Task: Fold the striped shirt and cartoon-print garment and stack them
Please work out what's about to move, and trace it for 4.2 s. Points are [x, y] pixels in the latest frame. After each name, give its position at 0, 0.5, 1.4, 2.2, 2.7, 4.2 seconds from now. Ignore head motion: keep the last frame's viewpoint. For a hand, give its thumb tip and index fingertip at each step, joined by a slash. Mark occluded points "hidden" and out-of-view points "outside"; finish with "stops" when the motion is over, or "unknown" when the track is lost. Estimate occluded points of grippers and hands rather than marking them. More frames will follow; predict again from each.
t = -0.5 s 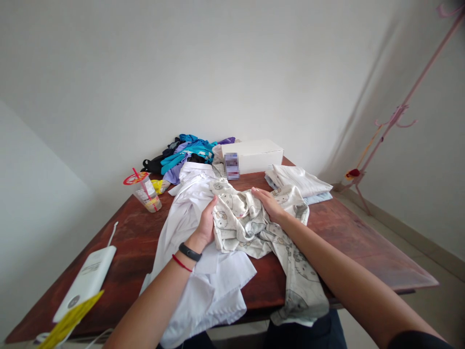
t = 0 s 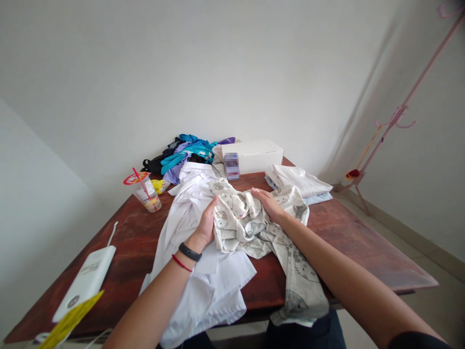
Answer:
left hand: [219, 196]/[233, 199] [217, 196]/[222, 198] [223, 200]/[221, 197] [218, 197]/[216, 195] [218, 198]/[216, 195] [237, 214]/[235, 206]
right hand: [251, 190]/[251, 198] [254, 188]/[254, 189] [251, 193]/[257, 193] [251, 191]/[258, 192] [250, 191]/[257, 192] [259, 184]/[264, 186]

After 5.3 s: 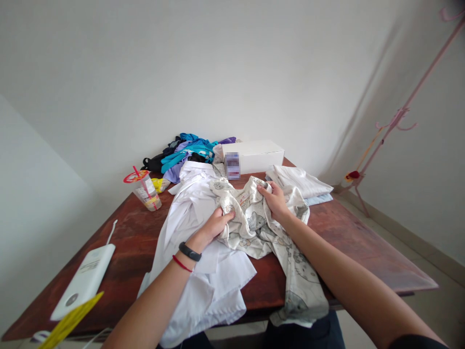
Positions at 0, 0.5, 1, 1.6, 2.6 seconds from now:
right hand: [258, 185]/[263, 187] [257, 185]/[263, 188] [257, 185]/[263, 187] [260, 184]/[264, 186] [269, 179]/[272, 181]

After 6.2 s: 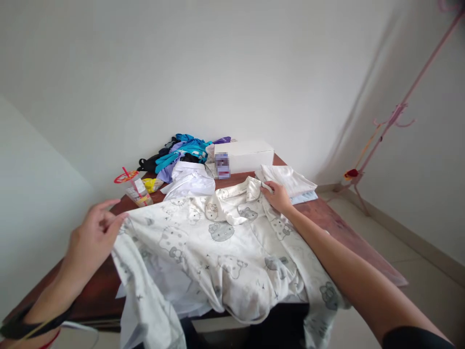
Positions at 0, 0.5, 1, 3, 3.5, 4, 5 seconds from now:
white cartoon-print shirt: [231, 254] [238, 249] [237, 247] [234, 256] [235, 258] [238, 259] [243, 264]
left hand: [128, 215]/[123, 201] [207, 290]/[212, 282] [216, 272]/[229, 260] [308, 314]/[305, 297] [306, 329]/[305, 324] [302, 324]/[300, 318] [285, 272]/[289, 249]
right hand: [261, 187]/[261, 186] [260, 189]/[259, 187] [259, 189]/[258, 188] [257, 192]/[258, 191] [257, 192]/[258, 192] [262, 195]/[262, 188] [318, 276]/[308, 264]

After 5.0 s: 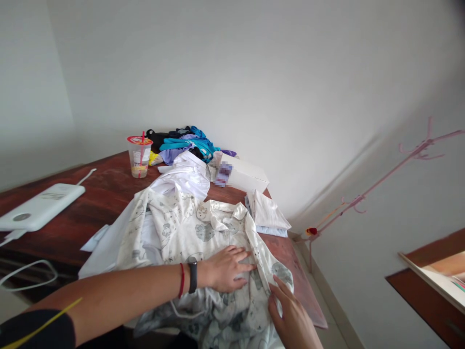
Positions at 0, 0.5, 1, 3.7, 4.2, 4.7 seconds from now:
white cartoon-print shirt: [211, 267] [220, 271] [213, 269] [213, 262] [217, 261] [212, 263]
left hand: [248, 285]/[257, 267] [247, 285]/[256, 268] [234, 237]/[242, 253] [194, 229]/[191, 233] [217, 224]/[223, 215] [225, 219]/[222, 212]
right hand: [270, 299]/[264, 287] [302, 264]/[297, 265] [263, 210]/[265, 213] unknown

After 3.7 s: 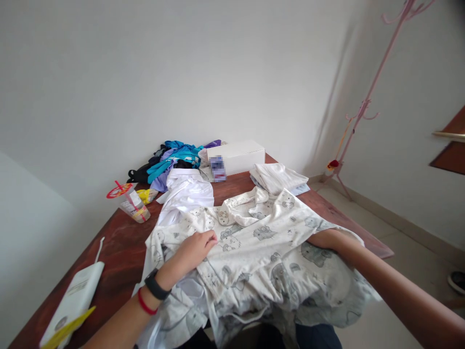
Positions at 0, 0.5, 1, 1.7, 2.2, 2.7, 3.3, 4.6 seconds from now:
left hand: [216, 241]/[216, 246] [235, 223]/[236, 211] [242, 211]/[236, 206] [243, 210]/[237, 198] [263, 270]/[257, 226] [256, 291]/[256, 238] [254, 302]/[255, 239] [230, 239]/[227, 238]

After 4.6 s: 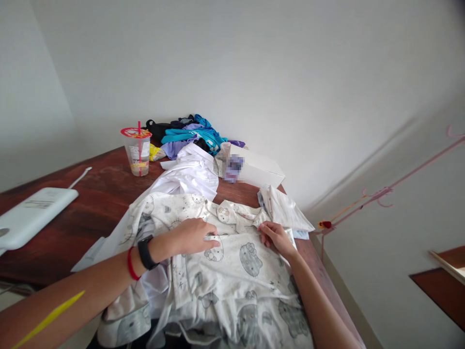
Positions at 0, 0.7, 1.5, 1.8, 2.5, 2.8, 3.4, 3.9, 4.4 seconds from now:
white cartoon-print shirt: [222, 271] [226, 272] [223, 273] [225, 273] [234, 280] [234, 282] [242, 280] [243, 281] [240, 279]
left hand: [219, 243]/[215, 239] [219, 243]/[217, 237] [220, 240]/[216, 237] [220, 238]/[216, 237] [144, 237]/[140, 215] [144, 232]/[146, 228] [200, 203]/[204, 187] [214, 263]/[222, 238] [198, 224]/[202, 193]

